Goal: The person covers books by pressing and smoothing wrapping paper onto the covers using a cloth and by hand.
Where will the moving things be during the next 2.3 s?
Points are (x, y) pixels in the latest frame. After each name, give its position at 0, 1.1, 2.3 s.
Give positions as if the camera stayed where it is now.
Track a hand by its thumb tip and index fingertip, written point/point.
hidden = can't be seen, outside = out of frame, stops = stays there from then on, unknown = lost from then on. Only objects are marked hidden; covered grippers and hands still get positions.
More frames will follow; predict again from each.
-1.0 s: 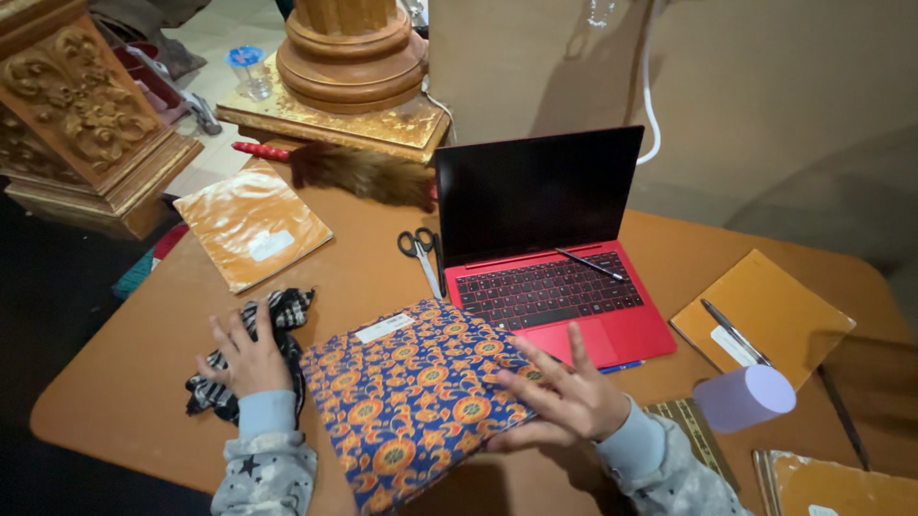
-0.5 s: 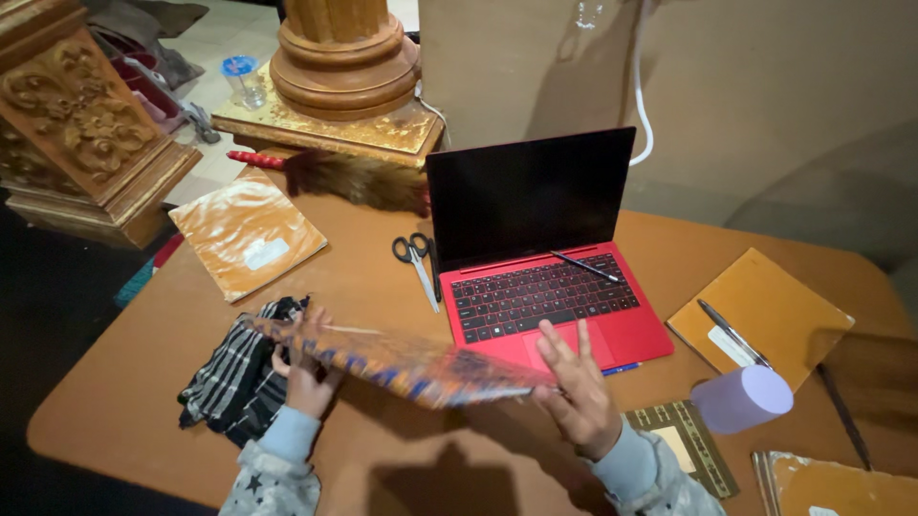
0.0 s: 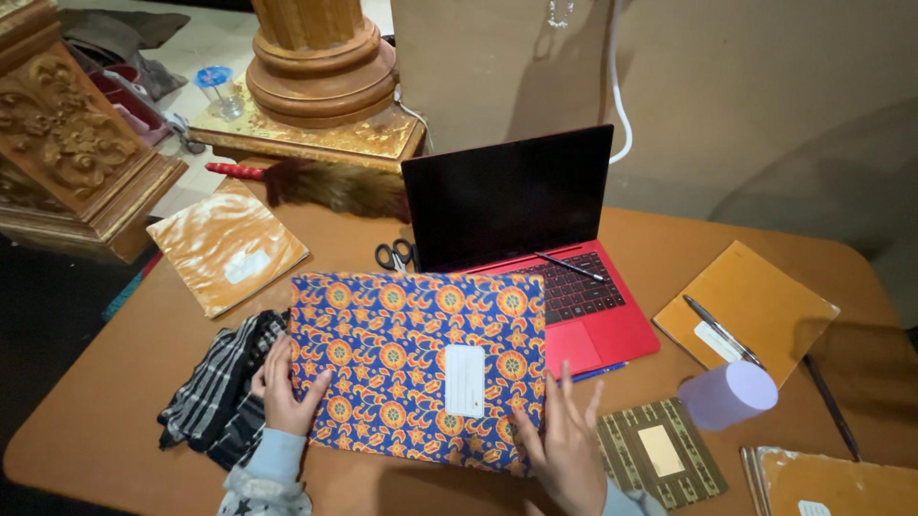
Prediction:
blue and orange patterned book: (417, 370) (426, 394) (414, 384)
black and white plaid cloth: (225, 390) (215, 392) (453, 387)
left hand: (328, 375)/(296, 342) (248, 368)/(215, 333) (496, 394)/(490, 348)
right hand: (518, 415)/(553, 370) (539, 430)/(549, 380) (523, 440)/(525, 388)

